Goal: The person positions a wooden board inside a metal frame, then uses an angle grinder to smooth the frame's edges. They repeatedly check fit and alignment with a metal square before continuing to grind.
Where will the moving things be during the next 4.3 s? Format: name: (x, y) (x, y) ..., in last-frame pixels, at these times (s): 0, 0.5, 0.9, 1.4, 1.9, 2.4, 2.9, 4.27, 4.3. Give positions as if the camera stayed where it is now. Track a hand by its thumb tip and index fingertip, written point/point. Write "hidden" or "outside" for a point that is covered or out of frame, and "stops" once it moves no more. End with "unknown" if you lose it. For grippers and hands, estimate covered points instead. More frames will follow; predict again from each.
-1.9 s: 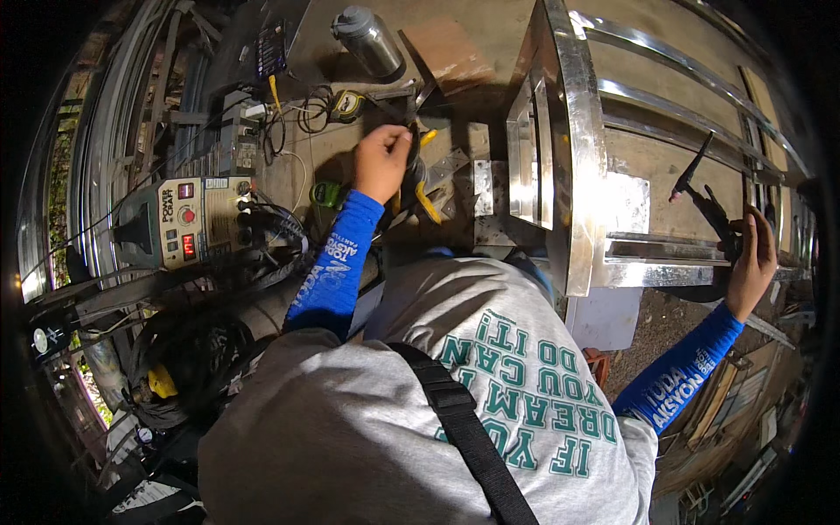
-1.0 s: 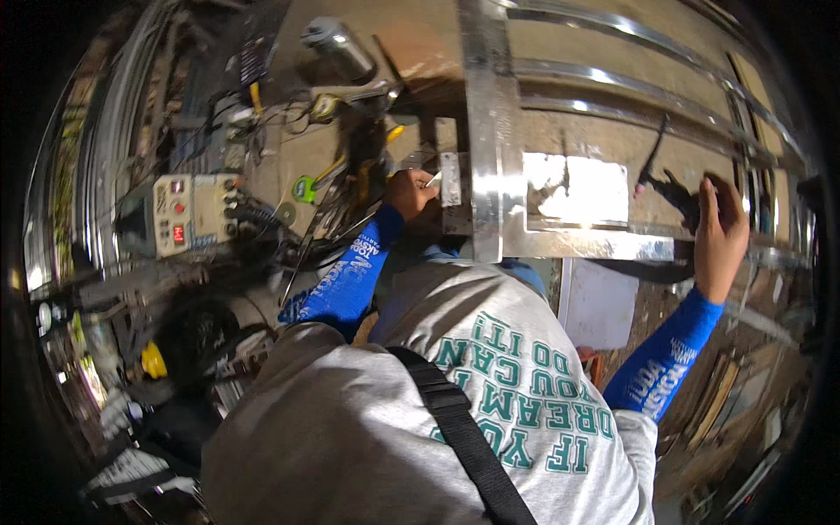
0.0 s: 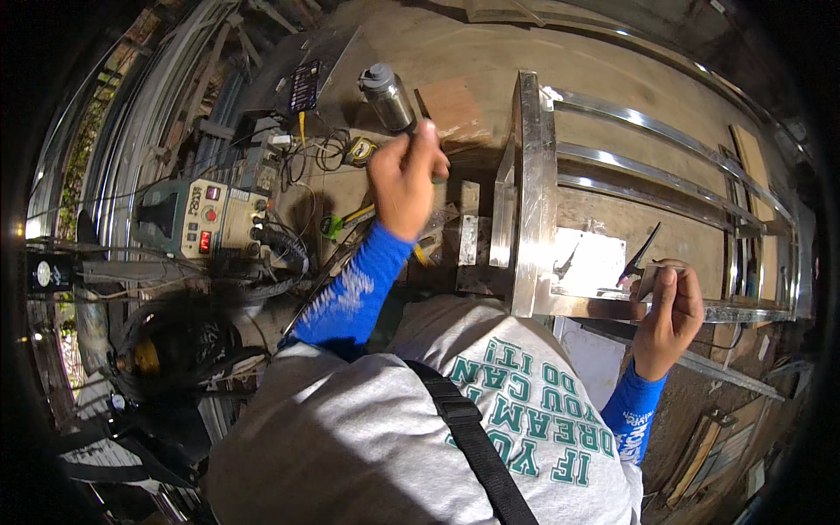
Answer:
rectangular plywood board: (453, 110) (453, 110) (450, 118) (442, 40) (412, 136) (306, 153) (649, 155) (625, 203) (623, 205)
small triangular metal plate: (652, 277) (668, 257) (679, 263) (681, 262) (658, 256) (647, 280) (702, 283) hidden hidden
left hand: (433, 129)/(441, 160) (448, 130)/(438, 134) (443, 129)/(438, 132) (431, 52)/(427, 51) (366, 134)/(385, 124) (361, 186)/(328, 137) (665, 262)/(680, 189) (468, 149)/(461, 119) (462, 153)/(461, 135)
right hand: (667, 268)/(652, 270) (671, 257)/(660, 255) (669, 267)/(668, 257) (672, 263)/(678, 247) (653, 267)/(669, 229) (653, 275)/(647, 264) (722, 313)/(701, 234) (711, 223)/(698, 199) (710, 226)/(698, 202)

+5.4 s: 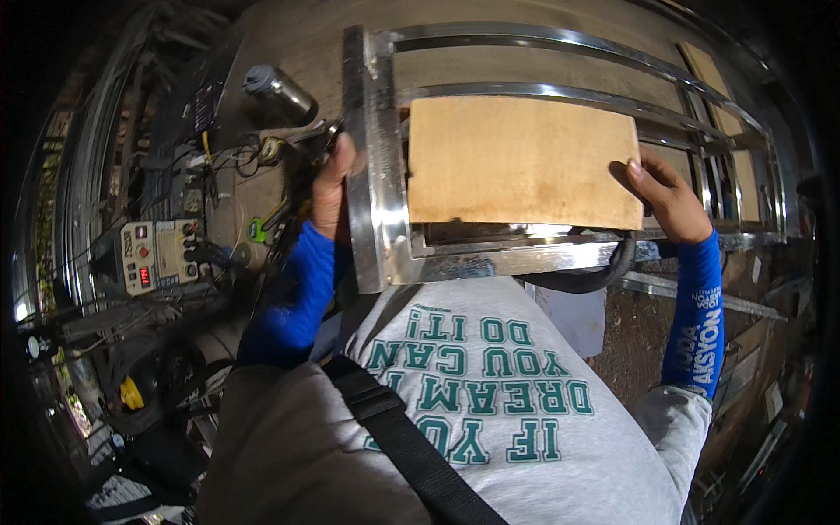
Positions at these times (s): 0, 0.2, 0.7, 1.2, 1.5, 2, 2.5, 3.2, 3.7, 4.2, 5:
rectangular plywood board: (525, 163) (526, 163) (526, 172) (524, 177) (523, 181) (518, 183) (529, 186) (516, 192) (512, 198) (533, 218) (550, 228)
left hand: (335, 136)/(406, 117) (334, 135)/(416, 118) (367, 144)/(409, 127) (363, 150)/(419, 127) (360, 150)/(422, 128) (363, 167)/(409, 139) (355, 116)/(369, 108) (577, 187)/(534, 165) (573, 178)/(553, 169) (603, 202)/(569, 176) (620, 208)/(593, 207)
right hand: (627, 160)/(614, 152) (632, 162)/(618, 149) (636, 194)/(624, 150) (635, 253)/(623, 153) (635, 262)/(618, 160) (621, 246)/(609, 166) (625, 249)/(608, 173) (671, 183)/(690, 149) (454, 326)/(457, 269) (464, 301)/(451, 288) (490, 313)/(477, 297)

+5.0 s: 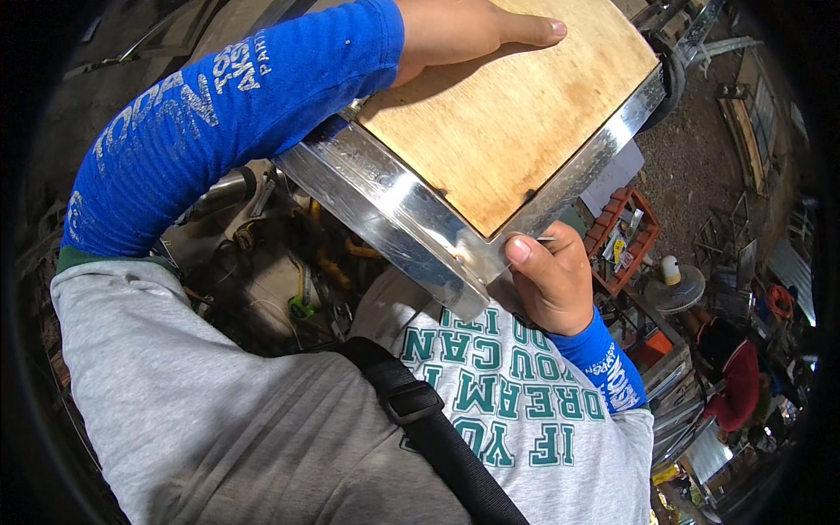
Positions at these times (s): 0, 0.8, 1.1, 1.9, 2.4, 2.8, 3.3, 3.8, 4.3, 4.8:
rectangular plywood board: (512, 105) (508, 112) (502, 110) (511, 111) (518, 114) (523, 114) (543, 112) (589, 115) stops
left hand: (567, 31)/(539, 50) (574, 29)/(542, 51) (566, 28)/(534, 53) (567, 40)/(534, 59) (573, 39)/(532, 60) (590, 44)/(531, 56) (581, 67)/(520, 60) (612, 87)/(560, 82) (609, 83)/(564, 79) (604, 83)/(559, 79)
right hand: (512, 244)/(490, 232) (508, 237)/(486, 231) (507, 238)/(482, 224) (505, 237)/(492, 238) (530, 202)/(515, 189) (534, 204)/(521, 190) (552, 211)/(540, 215) (575, 215)/(553, 221) (578, 214)/(557, 220) (564, 216)/(538, 207)

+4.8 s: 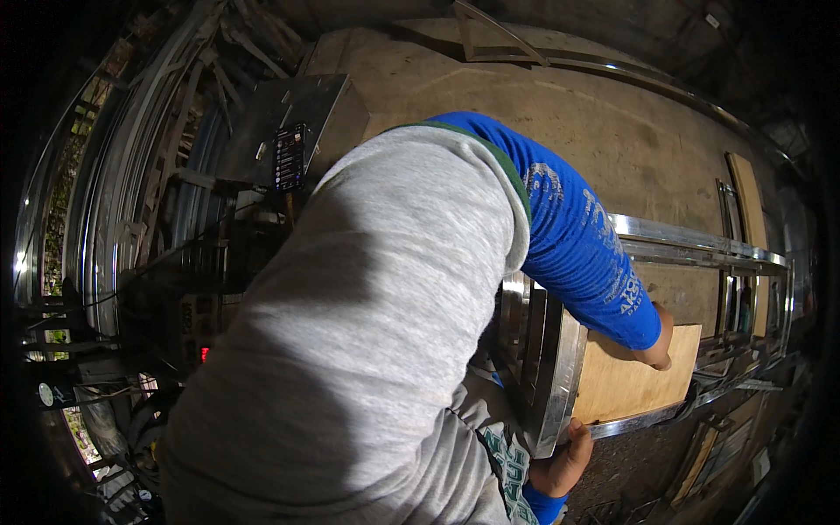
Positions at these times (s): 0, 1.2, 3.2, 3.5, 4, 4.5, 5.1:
rectangular plywood board: (634, 377) (617, 371) stops
left hand: (658, 367)/(638, 344) (675, 365)/(643, 338) (679, 374)/(645, 353) (673, 363)/(639, 326) (674, 367)/(643, 335) (677, 369)/(650, 344) (678, 371)/(656, 348)
right hand: (587, 423)/(572, 406) (595, 441)/(604, 421) (616, 460)/(624, 445) (609, 463)/(619, 433) (574, 469)/(587, 427) (585, 466)/(590, 422) (613, 464)/(620, 438)

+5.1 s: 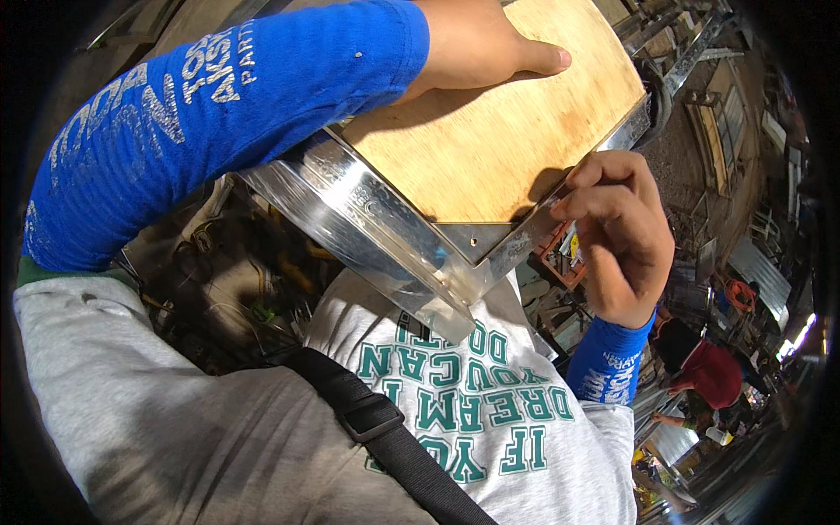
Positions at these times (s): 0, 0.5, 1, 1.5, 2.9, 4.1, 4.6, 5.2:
rectangular plywood board: (499, 121) (499, 121) (497, 124) (493, 123) (493, 117) (373, 14) stops
small triangular metal plate: (472, 240) (472, 243) (468, 245) (469, 241) (460, 232) hidden (419, 255) (364, 324)
left hand: (575, 59)/(530, 58) (581, 59)/(531, 61) (587, 59)/(536, 70) (588, 60)/(540, 74) (580, 56)/(522, 72) (156, 61)/(137, 40) (420, 271)/(395, 262) (368, 326)/(366, 324)
right hand: (591, 241)/(563, 203) (534, 285)/(488, 222) (537, 280)/(483, 224) (508, 249)/(493, 220) (491, 236)/(491, 218) (483, 171)/(470, 158) (427, 244)/(414, 242) (359, 319)/(348, 304)

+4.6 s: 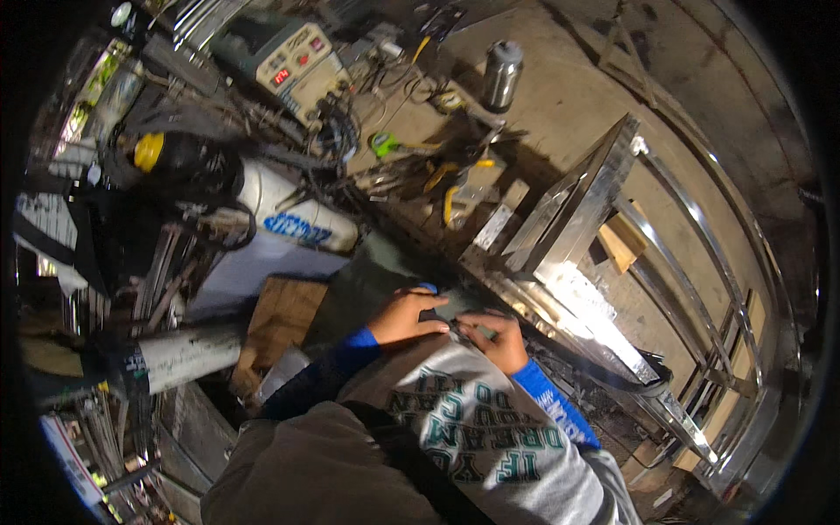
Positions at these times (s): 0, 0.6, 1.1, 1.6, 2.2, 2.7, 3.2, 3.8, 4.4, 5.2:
small triangular metal plate: (450, 323) (369, 281) (431, 249) (484, 349) (556, 408) (580, 423) (595, 436) (612, 445) (644, 443) (688, 429)
teal angle grinder: hidden hidden hidden hidden hidden (677, 411) (672, 413) (655, 513) outside (614, 474)
left hand: (442, 328)/(440, 302) (371, 287)/(370, 284) (426, 253)/(420, 256) (487, 348)/(484, 344) (554, 410)/(553, 404) (587, 425)/(587, 420) (594, 442)/(593, 437) (603, 446)/(604, 441) (642, 445)/(644, 435) (682, 435)/(678, 428)
right hand: (466, 328)/(464, 317) (384, 278)/(393, 264) (438, 338)/(450, 336) (479, 408)/(481, 411) (578, 414)/(577, 412) (661, 430)/(669, 433) (673, 416)/(669, 416) (649, 518)/(658, 497) outside/(602, 520) (619, 481)/(618, 462)

